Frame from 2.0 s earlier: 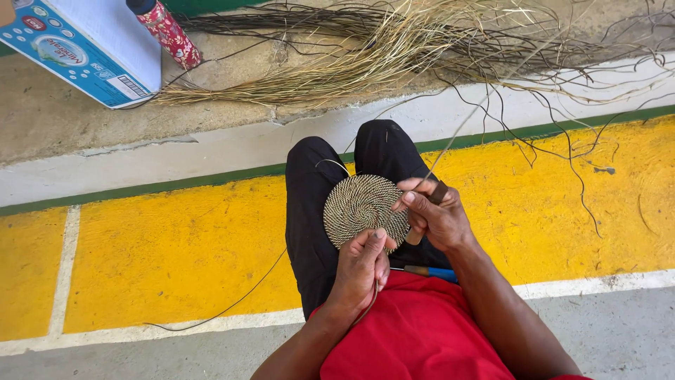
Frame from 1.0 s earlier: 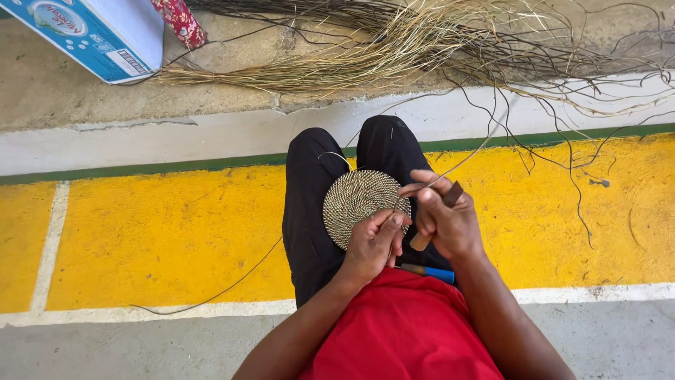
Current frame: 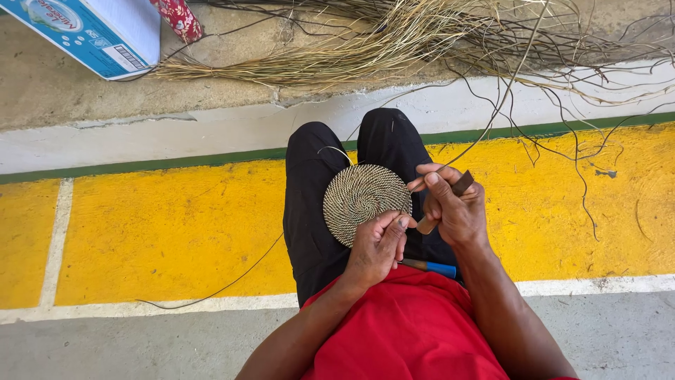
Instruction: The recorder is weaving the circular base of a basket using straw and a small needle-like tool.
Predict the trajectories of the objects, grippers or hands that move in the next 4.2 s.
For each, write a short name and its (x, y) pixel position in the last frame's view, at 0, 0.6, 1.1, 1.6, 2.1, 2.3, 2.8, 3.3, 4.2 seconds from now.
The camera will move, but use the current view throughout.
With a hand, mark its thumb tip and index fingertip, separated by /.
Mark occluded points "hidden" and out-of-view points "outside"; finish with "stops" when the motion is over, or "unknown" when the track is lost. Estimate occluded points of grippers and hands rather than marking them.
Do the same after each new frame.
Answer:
small knife with wooden handle: (445, 203) (436, 213) (442, 214) (450, 211) (444, 213) (437, 215) (442, 217) (456, 216) (456, 229)
long dark straw strand: (439, 171) (439, 188) (448, 182) (446, 182) (436, 186) (430, 183) (428, 189) (434, 191) (441, 210)
left hand: (405, 217)/(417, 228) (401, 214)/(408, 217) (399, 224)/(407, 231) (396, 231)/(406, 236) (393, 241)/(403, 252) (381, 243)/(393, 254) (370, 247)/(379, 244) (383, 250)/(385, 253) (393, 257)/(394, 260)
right hand: (432, 178)/(422, 172) (419, 191)/(413, 178) (425, 191)/(415, 179) (436, 185)/(425, 174) (433, 188)/(421, 181) (425, 189)/(413, 179) (425, 191)/(411, 183) (441, 187)/(427, 185) (448, 202)/(431, 194)

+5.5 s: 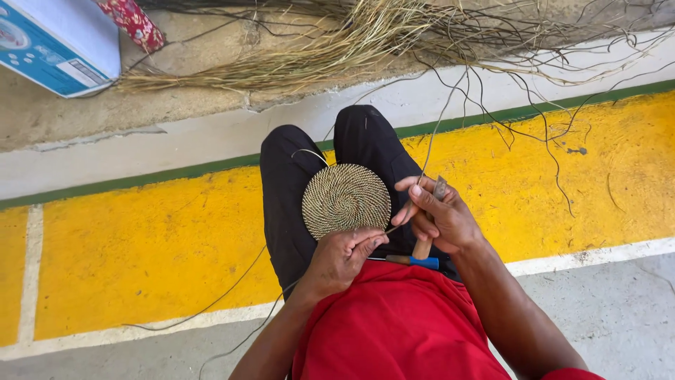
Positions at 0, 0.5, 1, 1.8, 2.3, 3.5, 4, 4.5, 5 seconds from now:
small knife with wooden handle: (430, 218) (443, 211) (447, 198) (463, 184) (427, 216) (430, 226) (431, 221) (438, 204) (447, 148)
long dark straw strand: (416, 190) (422, 191) (424, 184) (426, 184) (404, 202) (409, 205) (409, 207) (417, 190) (415, 153)
left hand: (379, 239)/(385, 235) (373, 245)/(378, 240) (370, 259)/(375, 255) (358, 253)/(367, 256) (383, 228)/(382, 225) (383, 249)/(385, 250) (366, 249)/(371, 255) (358, 244)/(365, 255) (351, 240)/(362, 247)
right hand: (417, 185)/(401, 186) (425, 185)/(414, 174) (430, 180)/(420, 166) (460, 149)/(452, 142) (405, 199)/(401, 187) (412, 206)/(398, 200) (413, 202)/(401, 193) (426, 184)/(413, 177) (435, 117)/(422, 110)

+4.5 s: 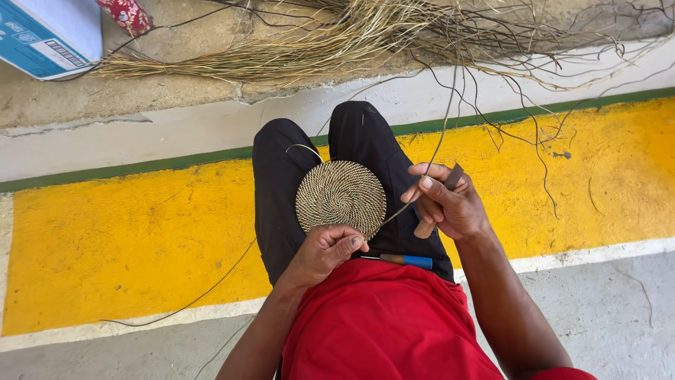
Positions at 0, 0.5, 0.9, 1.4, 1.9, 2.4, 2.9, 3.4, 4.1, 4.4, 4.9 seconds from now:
small knife with wooden handle: (440, 201) (452, 143) (413, 209) (417, 215) (423, 207) (438, 185) (421, 205) (421, 211) (407, 222) (406, 216) (409, 201)
long dark straw strand: (420, 186) (420, 147) (398, 185) (403, 187) (407, 185) (416, 172) (408, 180) (402, 188) (389, 198) (393, 193) (399, 183)
left hand: (359, 238)/(364, 250) (351, 235)/(361, 242) (365, 225)/(368, 216) (370, 231)/(371, 222) (362, 237)/(370, 231) (360, 243)/(364, 239) (359, 241)/(361, 233) (363, 241)/(364, 231) (366, 235)/(367, 233) (367, 244)/(375, 255) (358, 248)/(367, 265)
right hand: (429, 180)/(416, 172) (441, 112)/(427, 104) (395, 187)/(386, 179) (398, 192)/(386, 191) (411, 188)/(397, 185) (422, 164)/(410, 157) (410, 185)/(398, 178) (402, 189)/(390, 185) (388, 203)/(376, 197) (392, 196)/(378, 192) (404, 182)/(393, 179)

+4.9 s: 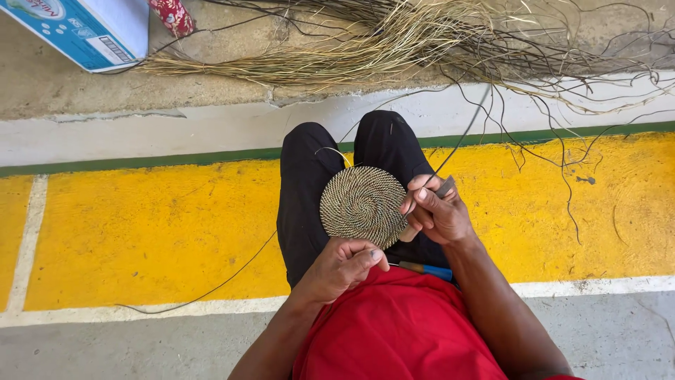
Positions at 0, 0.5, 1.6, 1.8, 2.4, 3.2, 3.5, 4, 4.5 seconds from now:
small knife with wooden handle: (428, 209) (433, 192) (430, 221) (429, 222) (421, 221) (456, 198) (454, 200) (475, 191) (444, 211)
long dark straw strand: (420, 190) (410, 186) (416, 205) (414, 210) (403, 207) (415, 194) (420, 195) (424, 199) (421, 194)
left hand: (376, 250)/(383, 268) (366, 241)/(378, 252) (372, 246)/(381, 264) (374, 255)/(382, 273) (376, 247)/(385, 260) (366, 248)/(368, 234) (363, 246)/(366, 232) (358, 246)/(363, 239) (374, 251)/(380, 245)
right hand: (424, 190)/(415, 186) (422, 167)/(411, 155) (420, 201)/(404, 185) (416, 211)/(403, 194) (402, 205)/(387, 193) (437, 171)/(428, 161) (434, 177)/(424, 164) (461, 162)/(448, 154) (429, 186)/(414, 184)

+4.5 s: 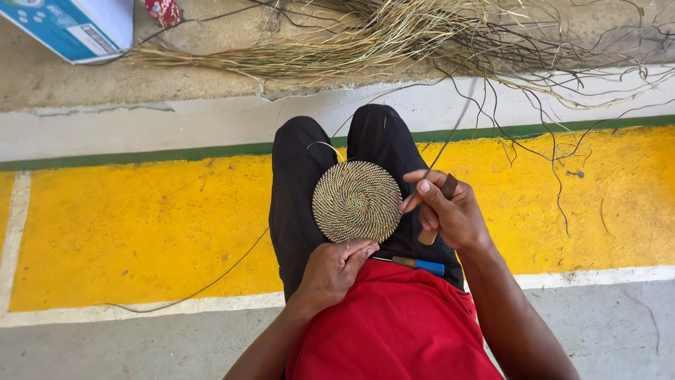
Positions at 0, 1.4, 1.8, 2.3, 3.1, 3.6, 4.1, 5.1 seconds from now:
small knife with wooden handle: (439, 209) (436, 221) (436, 224) (452, 213) (429, 207) (427, 210) (429, 215) (413, 225)
long dark straw strand: (416, 192) (412, 200) (414, 204) (417, 201) (402, 191) (404, 197) (400, 203) (388, 217)
left hand: (369, 249)/(374, 243) (365, 249)/(368, 242) (364, 250)/(368, 244) (357, 250)/(357, 235) (346, 246)/(348, 233) (356, 249)/(359, 236) stops
right hand: (424, 184)/(408, 182) (418, 201)/(407, 188) (419, 204)/(408, 197) (432, 187)/(422, 183) (410, 178)/(400, 183) (417, 181)/(401, 186) (419, 180)/(406, 187) (396, 197)/(385, 207)

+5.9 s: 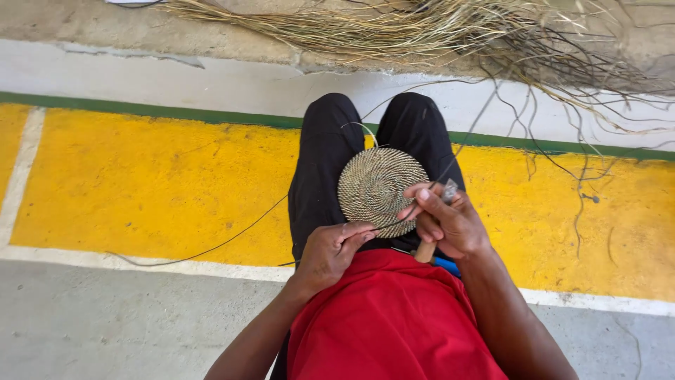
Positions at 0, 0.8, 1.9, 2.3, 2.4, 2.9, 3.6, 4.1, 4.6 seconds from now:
small knife with wooden handle: (437, 222) (446, 220) (428, 225) (423, 221) (420, 223) (426, 223) (427, 215) (437, 204) (547, 164)
long dark straw strand: (411, 209) (412, 203) (402, 208) (398, 203) (400, 198) (411, 192) (417, 185) (421, 177) (447, 181)
left hand: (367, 234)/(372, 225) (351, 234)/(358, 227) (360, 240)/(368, 238) (368, 236)/(378, 232) (371, 238)/(378, 234) (368, 247)/(376, 243) (369, 253)/(380, 255) (366, 248)/(375, 249) (207, 275)/(204, 272)
right hand: (425, 191)/(410, 195) (430, 186)/(412, 191) (412, 195)/(400, 198) (402, 193)/(392, 194) (402, 195)/(390, 193) (407, 195)/(394, 200) (417, 191)/(404, 188) (423, 176)/(409, 173) (558, 126)/(550, 122)

